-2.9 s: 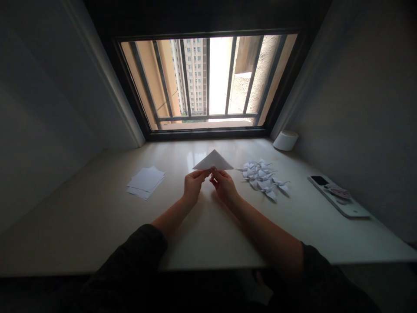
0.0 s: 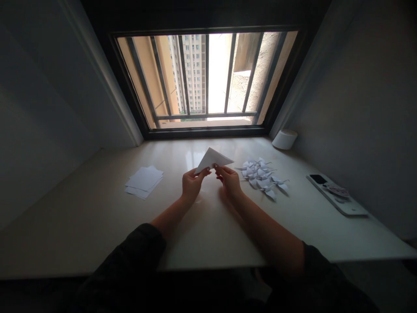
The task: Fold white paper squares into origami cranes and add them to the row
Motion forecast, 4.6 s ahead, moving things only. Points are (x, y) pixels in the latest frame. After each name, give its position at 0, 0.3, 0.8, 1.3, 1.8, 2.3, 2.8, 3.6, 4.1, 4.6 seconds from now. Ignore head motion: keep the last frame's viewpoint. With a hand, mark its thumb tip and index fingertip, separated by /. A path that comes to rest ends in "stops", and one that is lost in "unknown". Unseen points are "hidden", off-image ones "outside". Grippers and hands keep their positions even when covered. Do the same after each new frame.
folded white paper: (212, 158) (210, 157) (208, 157) (207, 158) (209, 158) (211, 163) (200, 165) (207, 164) (207, 164) (206, 169)
left hand: (208, 169)/(208, 169) (206, 167)/(206, 168) (204, 167)/(205, 169) (202, 166)/(202, 167) (204, 166)/(205, 169) (206, 170)/(203, 169) (196, 160)/(202, 162) (200, 168)/(201, 169) (199, 168)/(199, 169) (206, 170)/(204, 160)
right hand: (216, 166)/(217, 170) (221, 161)/(221, 166) (223, 160)/(220, 165) (222, 161)/(222, 163) (228, 160)/(225, 164) (221, 161)/(217, 159) (211, 171)/(212, 169) (221, 165)/(219, 161) (218, 164)/(217, 167) (214, 167)/(215, 165)

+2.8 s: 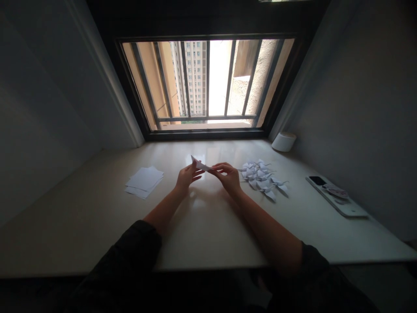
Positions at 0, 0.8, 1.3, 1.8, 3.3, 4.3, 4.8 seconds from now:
folded white paper: (200, 165) (206, 165) (207, 164) (205, 170) (206, 174) (207, 169) (208, 169)
left hand: (196, 160)/(202, 163) (200, 168)/(201, 170) (198, 169)/(199, 170) (206, 170)/(204, 161) stops
right hand: (211, 171)/(211, 169) (221, 166)/(219, 162) (217, 165)/(217, 167) (213, 168)/(214, 166) (213, 168)/(213, 161) (210, 170)/(212, 164) (209, 171)/(211, 175)

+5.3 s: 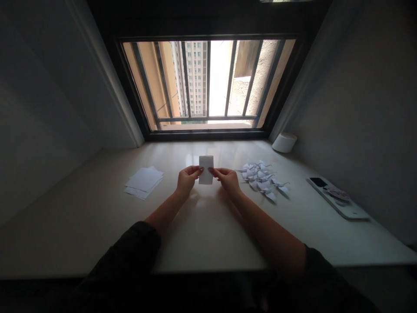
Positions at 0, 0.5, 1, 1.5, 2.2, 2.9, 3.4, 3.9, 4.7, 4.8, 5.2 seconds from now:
folded white paper: (206, 170) (207, 167) (208, 173) (206, 173) (205, 176) (199, 173) (199, 170) (204, 170) (204, 175) (206, 178) (206, 180)
left hand: (204, 169)/(202, 168) (207, 169)/(198, 156) (206, 174)/(208, 175) (203, 172)/(203, 177) (203, 169)/(199, 154) (195, 163)/(196, 165) (192, 159)/(191, 162) (198, 162)/(201, 162) (203, 169)/(202, 170) (206, 172)/(205, 173) (205, 171)/(204, 172)
right hand: (212, 169)/(211, 171) (214, 168)/(213, 171) (211, 175)/(209, 176) (210, 174)/(208, 175) (211, 174)/(211, 177) (208, 175)/(209, 177) (213, 171)/(212, 163) (205, 179)/(206, 165) (210, 171)/(209, 167) (210, 171)/(210, 170) (211, 171)/(210, 172)

